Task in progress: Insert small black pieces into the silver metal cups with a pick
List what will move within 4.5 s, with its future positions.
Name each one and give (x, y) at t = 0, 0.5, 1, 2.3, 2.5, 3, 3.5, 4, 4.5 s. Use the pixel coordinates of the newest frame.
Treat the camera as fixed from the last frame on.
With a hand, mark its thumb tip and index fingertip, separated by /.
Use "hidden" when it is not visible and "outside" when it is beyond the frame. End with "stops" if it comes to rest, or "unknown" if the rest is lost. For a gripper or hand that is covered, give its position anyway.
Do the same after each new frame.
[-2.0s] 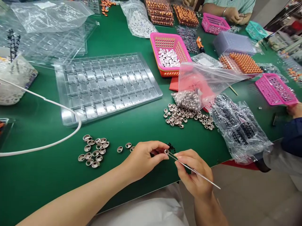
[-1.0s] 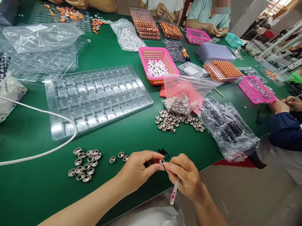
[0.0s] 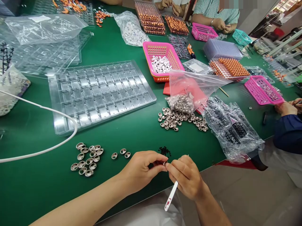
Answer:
metal tweezers: (175, 186) (177, 190) (179, 191) (178, 189) (178, 189) (179, 188) (182, 188) (197, 180) (206, 169)
silver metal cup: (165, 164) (167, 166) (168, 167) (168, 167) (168, 168) (167, 166) (167, 165) (167, 164) (164, 158)
left hand: (166, 164)/(168, 162) (168, 168)/(169, 166) (168, 171)/(170, 167) (167, 169)/(172, 166) (167, 169)/(172, 167) (166, 169)/(171, 167) (168, 170)/(171, 165) (168, 169)/(171, 164) (166, 162)/(166, 158)
right hand: (171, 170)/(165, 166) (174, 175)/(166, 169) (174, 176)/(166, 174) (176, 174)/(168, 171) (177, 174)/(167, 172) (175, 174)/(167, 169) (174, 171)/(168, 168) (184, 169)/(180, 163) (201, 170)/(190, 164)

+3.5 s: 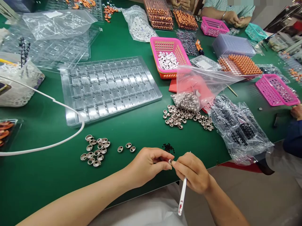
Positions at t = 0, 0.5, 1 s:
metal tweezers: (184, 185) (201, 178) (211, 168)
silver metal cup: (171, 161) (170, 160) (168, 154)
left hand: (171, 166)/(174, 162) (172, 165)/(174, 161) (169, 158)/(170, 155)
right hand: (177, 168)/(172, 165) (188, 166)/(184, 160) (205, 168)/(194, 161)

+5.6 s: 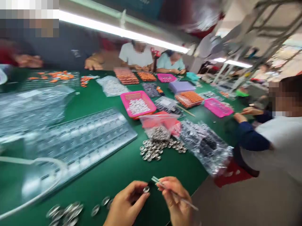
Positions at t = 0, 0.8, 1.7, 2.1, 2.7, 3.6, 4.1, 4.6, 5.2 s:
metal tweezers: (175, 194) (169, 207) (166, 213) (171, 210) (171, 199) stops
right hand: (164, 195)/(161, 188) (158, 201)/(156, 196) (157, 203)/(152, 200) (161, 203)/(159, 198) (161, 199)/(156, 197) stops

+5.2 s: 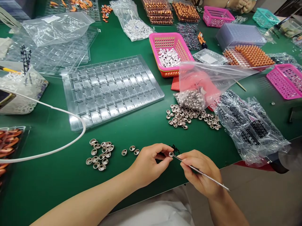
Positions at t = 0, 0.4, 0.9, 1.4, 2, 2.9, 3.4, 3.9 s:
metal tweezers: (201, 173) (199, 176) (197, 183) (215, 185) (194, 186) (192, 190) stops
silver metal cup: (171, 154) (171, 155) (171, 155) (172, 155) (175, 162) (176, 166) stops
left hand: (170, 157)/(174, 153) (170, 157)/(174, 153) (171, 157)/(175, 153) (172, 158)/(176, 152) (176, 164)/(180, 162) (176, 166)/(182, 166) stops
right hand: (184, 165)/(183, 165) (184, 166)/(181, 166) (183, 170)/(179, 168) (200, 169)/(193, 165) (182, 169)/(176, 166) (186, 177)/(176, 173) (189, 181)/(177, 172) (190, 180)/(178, 171)

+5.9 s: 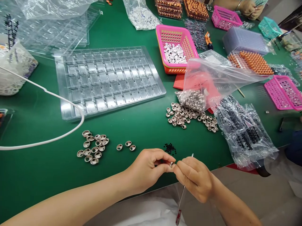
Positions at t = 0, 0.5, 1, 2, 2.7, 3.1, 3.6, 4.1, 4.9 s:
metal tweezers: (184, 190) (182, 186) (184, 189) (187, 189) (203, 179) (191, 189) (190, 193) stops
silver metal cup: (172, 164) (171, 165) (172, 166) (173, 165) (173, 161) (173, 166) (174, 170) stops
left hand: (172, 167)/(176, 166) (170, 167)/(175, 166) (171, 166)/(175, 168) (172, 166)/(175, 165) (174, 165)/(175, 162) (174, 170)/(177, 168) (174, 171)/(178, 170) (174, 172)/(179, 172) (171, 171)/(179, 173)
right hand: (185, 180)/(172, 171) (182, 175)/(171, 169) (183, 180)/(171, 171) (181, 173)/(174, 169) (188, 166)/(189, 162) (182, 174)/(176, 170) (185, 181)/(174, 176) (187, 185)/(173, 177) (187, 187)/(173, 181)

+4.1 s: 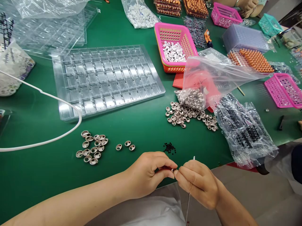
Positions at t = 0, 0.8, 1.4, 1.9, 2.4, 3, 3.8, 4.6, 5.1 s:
metal tweezers: (190, 193) (189, 193) (200, 168) (202, 161) (217, 163) (213, 154) (206, 156) (201, 162) (200, 162)
silver metal cup: (174, 170) (173, 171) (169, 153) (104, 143) hidden hidden hidden hidden hidden
silver metal cup: hidden hidden hidden hidden hidden (168, 118) (162, 141) (164, 147) (164, 147)
three silver metal cups: (126, 146) (126, 146) (126, 146) (126, 146) (118, 142) (112, 148) stops
left hand: (174, 171)/(179, 172) (171, 170)/(179, 173) (170, 157)/(172, 153) (99, 144)/(108, 138) (123, 151)/(130, 148) (166, 122)/(169, 118) (161, 142)/(165, 139) (162, 148)/(167, 147) (162, 149)/(167, 148)
right hand: (186, 184)/(172, 177) (186, 186)/(173, 180) (186, 158)/(190, 153) (193, 156)/(188, 150) (218, 161)/(201, 148) (221, 152)/(203, 150) (197, 153)/(194, 149) (186, 157)/(187, 154) (186, 157)/(186, 154)

